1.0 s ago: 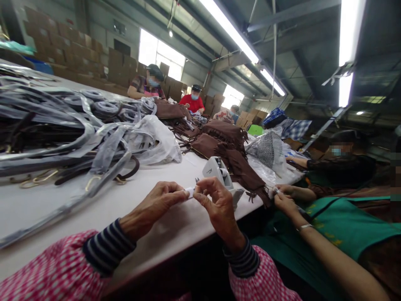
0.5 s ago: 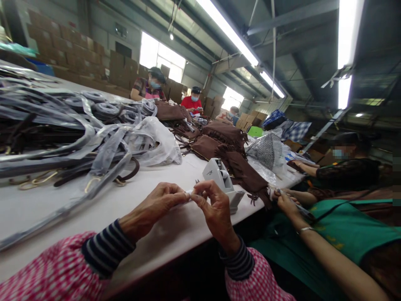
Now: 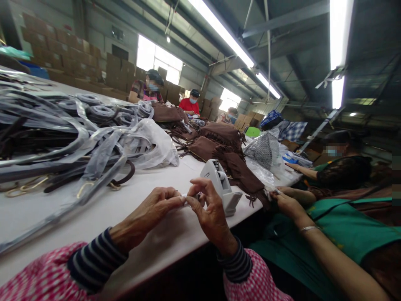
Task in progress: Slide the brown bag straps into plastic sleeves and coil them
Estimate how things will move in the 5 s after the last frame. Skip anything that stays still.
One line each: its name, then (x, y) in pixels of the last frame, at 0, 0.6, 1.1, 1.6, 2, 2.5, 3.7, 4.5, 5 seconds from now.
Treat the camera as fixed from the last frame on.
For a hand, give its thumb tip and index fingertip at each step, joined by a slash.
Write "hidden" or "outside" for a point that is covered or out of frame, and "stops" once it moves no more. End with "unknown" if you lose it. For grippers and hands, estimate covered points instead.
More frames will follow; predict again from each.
coiled sleeved strap with paper band: (182, 201) (180, 211) (182, 195) (181, 196) (176, 203) (173, 202) (177, 208) hidden hidden
left hand: (188, 199)/(178, 209) (190, 210)/(185, 219) (183, 193)/(177, 204) (183, 192)/(176, 206) (186, 197)/(177, 207) (180, 187)/(175, 202) (169, 180)/(170, 189) (163, 185)/(161, 192) unknown
right hand: (188, 198)/(192, 184) (188, 210)/(190, 186) (193, 206)/(194, 197) (189, 203)/(182, 209) (192, 209)/(178, 210) (190, 208)/(177, 201) (185, 187)/(182, 192) (99, 153)/(100, 151) (92, 157)/(89, 159)

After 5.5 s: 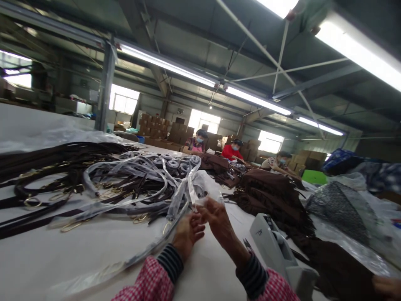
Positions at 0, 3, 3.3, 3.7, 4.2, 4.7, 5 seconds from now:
brown strap in plastic sleeve with gold clasps: (194, 201) (230, 255) (270, 285) (284, 285) (275, 280) (285, 290) outside
left hand: (197, 210)/(201, 217) (238, 230)/(237, 242) (292, 298)/outside (289, 280)/(291, 298) (282, 261)/(282, 279) (295, 300)/outside (286, 277)/(286, 298)

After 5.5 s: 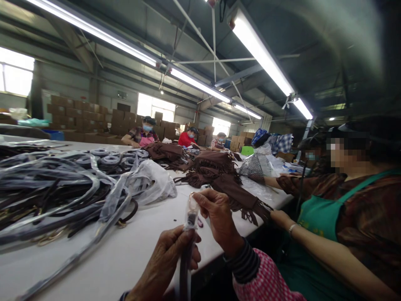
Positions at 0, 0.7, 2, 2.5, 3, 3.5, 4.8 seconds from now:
brown strap in plastic sleeve with gold clasps: (187, 242) (183, 245) (195, 243) (185, 260) (181, 265) (176, 236) (181, 204)
left hand: (196, 226)/(199, 243) (191, 232)/(193, 247) (201, 251)/(204, 266) (192, 243)/(197, 268) (199, 240)/(204, 247) (187, 214)/(187, 213) (185, 197)/(191, 199)
right hand: (194, 194)/(196, 203) (192, 210)/(195, 212) (191, 217)/(192, 226) (205, 229)/(197, 225) (202, 229)/(193, 224) (174, 259)/(167, 272) (188, 256)/(175, 275)

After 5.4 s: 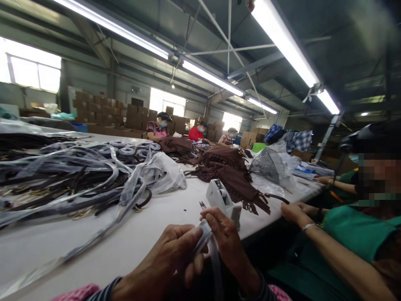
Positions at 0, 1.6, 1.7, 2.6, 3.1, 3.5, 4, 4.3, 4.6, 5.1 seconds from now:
brown strap in plastic sleeve with gold clasps: (203, 236) (190, 246) (190, 253) (177, 230) (172, 227) (170, 218) (166, 227) (165, 225) (167, 217) (168, 216)
left hand: (208, 224)/(203, 262) (198, 274)/(200, 268) (201, 288)/(196, 274) unknown

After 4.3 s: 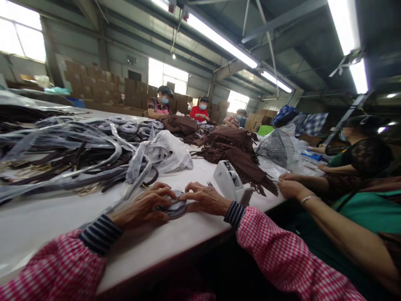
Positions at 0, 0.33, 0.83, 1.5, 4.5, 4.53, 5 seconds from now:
brown strap in plastic sleeve with gold clasps: (174, 205) (175, 197) (176, 196) hidden (159, 193) (159, 192) (164, 195)
left hand: (169, 215)/(172, 211) (175, 207)/(178, 206) (179, 207)/(179, 206) unknown
right hand: (184, 211)/(179, 203) (176, 210)/(176, 203) (178, 207)/(177, 204) (148, 169)/(140, 162) (152, 156)/(152, 151) (151, 157)/(151, 151) (157, 149)/(154, 143)

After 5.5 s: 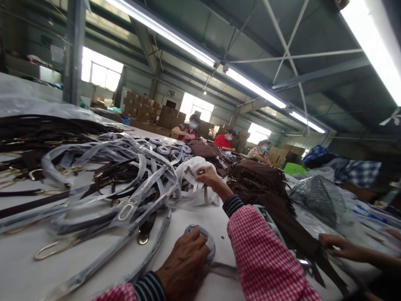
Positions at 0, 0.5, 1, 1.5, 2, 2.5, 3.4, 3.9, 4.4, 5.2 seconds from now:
brown strap in plastic sleeve with gold clasps: (201, 244) (184, 226) (188, 233) (188, 228) (197, 253) (217, 268) (229, 295) (224, 283) (208, 246) (218, 250)
tan and white paper strip: hidden hidden (199, 204) (217, 187) (221, 207) (239, 234) (244, 287) (236, 267) outside outside
small bunch of tan and white paper strips: (206, 192) (224, 236) stops
left hand: (205, 266)/(206, 264) (189, 239)/(186, 242) (193, 243)/(189, 246) (197, 243)/(189, 244) (204, 274)/(194, 265) (217, 292)/(217, 284) outside (235, 293)/(222, 288) (212, 234)/(205, 238) (225, 256)/(210, 265)
right hand: (197, 181)/(194, 176) (210, 218)/(206, 215) (210, 209)/(203, 198) (214, 188)/(214, 195) (229, 211)/(225, 205) (251, 241)/(246, 245) (263, 300)/outside (250, 280)/(242, 281) (231, 300)/(213, 278) (221, 278)/(204, 259)

